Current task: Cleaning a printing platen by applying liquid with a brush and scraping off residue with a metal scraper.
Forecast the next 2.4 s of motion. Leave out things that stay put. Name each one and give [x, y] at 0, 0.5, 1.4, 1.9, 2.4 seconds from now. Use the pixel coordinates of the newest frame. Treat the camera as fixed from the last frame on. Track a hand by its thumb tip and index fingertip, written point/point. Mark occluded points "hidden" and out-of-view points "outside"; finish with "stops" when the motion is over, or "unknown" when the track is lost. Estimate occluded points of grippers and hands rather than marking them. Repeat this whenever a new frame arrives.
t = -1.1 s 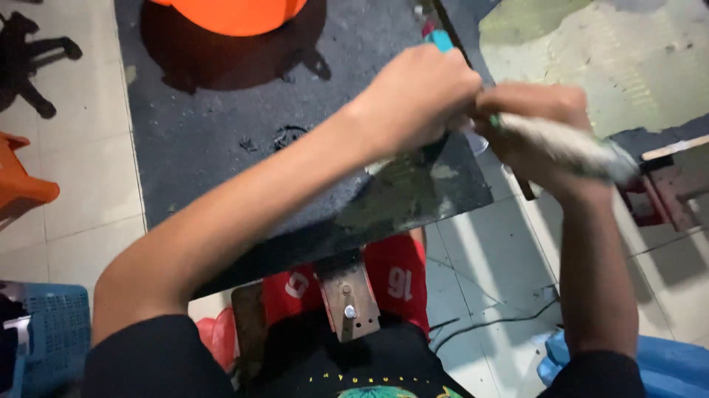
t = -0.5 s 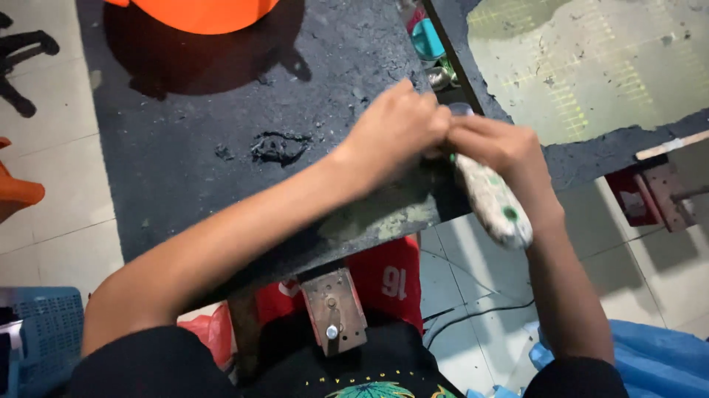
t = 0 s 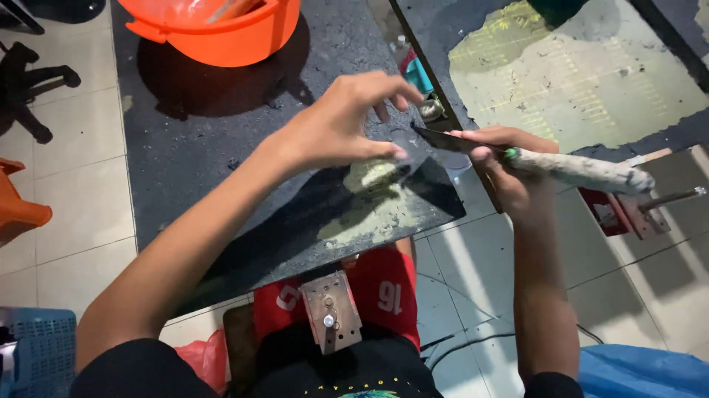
metal scraper with wrapped white-green handle: [532, 161] [537, 173] [404, 206] [374, 174] [422, 139]
left hand: [402, 151]/[421, 100] [336, 138]/[341, 111] [338, 142]/[341, 142] [296, 139]/[323, 131] [315, 130]/[317, 66]
right hand: [468, 146]/[464, 135] [485, 151]/[470, 143] [363, 194]/[352, 189] [345, 154]/[336, 149] [364, 135]/[352, 120]

